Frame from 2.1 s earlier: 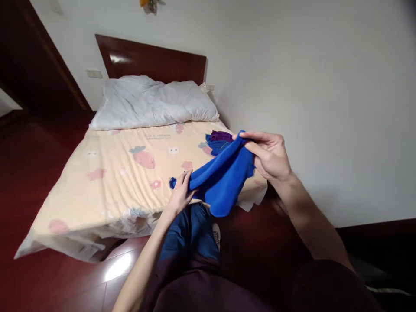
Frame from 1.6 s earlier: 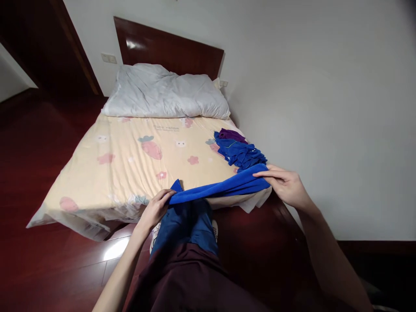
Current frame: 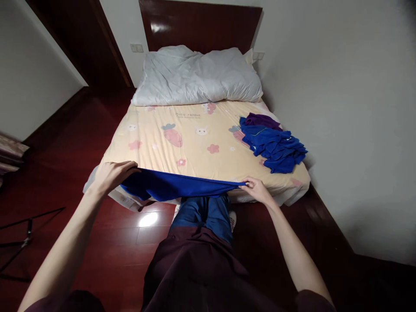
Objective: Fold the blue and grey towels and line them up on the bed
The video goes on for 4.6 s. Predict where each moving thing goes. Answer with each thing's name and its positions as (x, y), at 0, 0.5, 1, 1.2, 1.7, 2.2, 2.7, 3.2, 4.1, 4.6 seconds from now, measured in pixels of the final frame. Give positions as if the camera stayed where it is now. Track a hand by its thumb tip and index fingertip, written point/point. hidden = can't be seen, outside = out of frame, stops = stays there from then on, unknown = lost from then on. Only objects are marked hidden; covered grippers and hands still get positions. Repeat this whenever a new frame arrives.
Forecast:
blue towel: (179, 185) (195, 175) (177, 157) (176, 156) (173, 164) (171, 114) (182, 145) (182, 153) (189, 162) (181, 161)
right hand: (239, 186)/(240, 184) (261, 162)/(261, 156) (258, 152)/(259, 150) (256, 157)/(258, 154) (251, 152)/(253, 152) (241, 116)/(242, 114) (228, 161)/(226, 161) (233, 170)/(230, 169) (181, 157)/(181, 151) (184, 149)/(185, 144)

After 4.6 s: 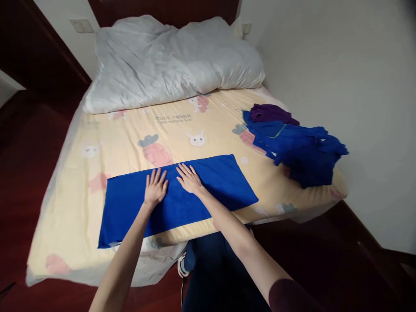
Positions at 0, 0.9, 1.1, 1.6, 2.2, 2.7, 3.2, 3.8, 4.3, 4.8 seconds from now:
left hand: (168, 181)/(166, 171) (169, 190)/(165, 177) (174, 204)/(172, 190) (123, 231)/(108, 222) (123, 267)/(110, 254) (139, 257)/(116, 245) (179, 241)/(176, 232) (193, 226)/(194, 228) (191, 219)/(192, 229) (192, 220)/(192, 231)
right hand: (178, 177)/(177, 167) (183, 183)/(184, 169) (177, 199)/(178, 186) (231, 188)/(233, 177) (253, 221)/(256, 205) (263, 235)/(259, 219) (267, 221)/(261, 209) (244, 206)/(236, 198) (179, 164)/(177, 162) (176, 160)/(176, 160)

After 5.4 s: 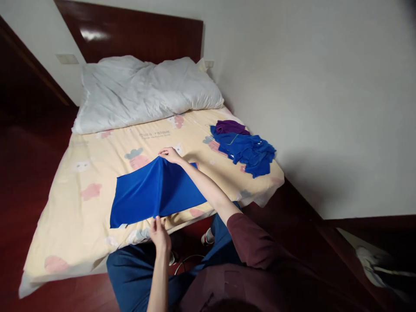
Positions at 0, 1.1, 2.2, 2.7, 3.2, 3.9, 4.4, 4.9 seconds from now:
blue towel: (159, 188) (163, 197) (166, 182) (168, 181) (170, 187) stops
left hand: (157, 216)/(158, 219) (84, 182)/(82, 177) (120, 161)/(112, 162) (145, 207)/(144, 208) (153, 217)/(152, 218) (152, 224)/(152, 224) (154, 223)/(152, 225) (148, 183)/(147, 186)
right hand: (159, 155)/(158, 155) (211, 157)/(209, 145) (197, 147)/(200, 141) (198, 186)/(200, 183) (198, 197)/(204, 195) (203, 201)/(204, 198) (201, 201)/(204, 201) (184, 172)/(189, 174)

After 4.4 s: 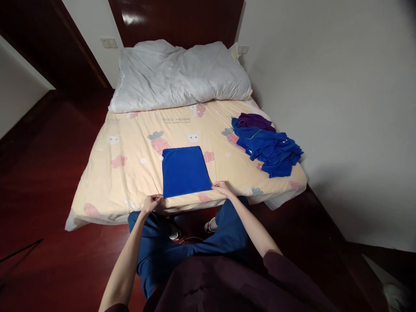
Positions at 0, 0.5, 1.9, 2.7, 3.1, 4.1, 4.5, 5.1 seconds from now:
left hand: (165, 196)/(164, 199) (164, 162)/(163, 166) (168, 151)/(166, 151) (174, 151)/(170, 144) (180, 167)/(180, 159) (169, 200)/(164, 190) (171, 200)/(165, 190) (169, 198)/(173, 188)
right hand: (210, 187)/(213, 188) (198, 158)/(202, 161) (197, 147)/(198, 147) (195, 147)/(197, 142) (191, 164)/(191, 157) unknown

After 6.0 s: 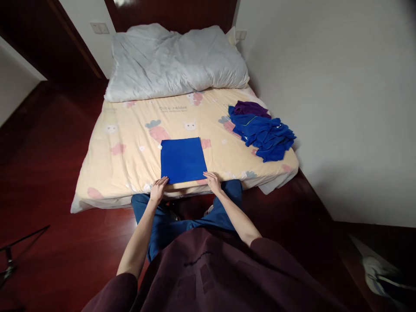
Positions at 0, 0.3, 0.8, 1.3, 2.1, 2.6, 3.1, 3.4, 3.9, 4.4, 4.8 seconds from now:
blue towel: (183, 160) (183, 162) (183, 161) (184, 162) (183, 162) (183, 162) (183, 162) (183, 163) (182, 163) (182, 163) (183, 169)
left hand: (164, 186)/(170, 179) (161, 187)/(168, 179) (161, 183)/(166, 177) (162, 176)/(163, 178) (163, 175)/(162, 178) (162, 175)/(162, 176) (161, 175)/(162, 175) (162, 180)/(161, 173) (164, 181)/(168, 173) (163, 182)/(168, 174) (160, 190)/(167, 180)
right hand: (208, 178)/(201, 174) (208, 180)/(199, 175) (206, 176)/(203, 173) (205, 171)/(206, 173) (204, 170)/(206, 172) (204, 168)/(206, 172) (204, 169)/(205, 171) (208, 172)/(207, 168) (202, 178)/(198, 170) (204, 176)/(197, 172) (209, 183)/(200, 177)

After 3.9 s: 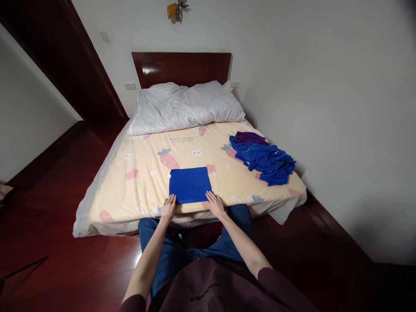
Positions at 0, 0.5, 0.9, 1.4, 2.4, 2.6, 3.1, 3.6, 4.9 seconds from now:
left hand: (172, 204)/(177, 196) (171, 205)/(177, 197) (168, 213)/(176, 203) (168, 210)/(173, 203) (169, 199)/(170, 200) (170, 199)/(170, 200) (169, 199)/(168, 198) (174, 207)/(178, 197) (170, 206)/(173, 201)
right hand: (209, 201)/(205, 193) (211, 200)/(204, 195) (216, 206)/(207, 200) (216, 204)/(210, 198) (212, 193)/(215, 200) (212, 193)/(215, 200) (212, 193)/(214, 198) (210, 202)/(205, 195) (215, 200)/(211, 197)

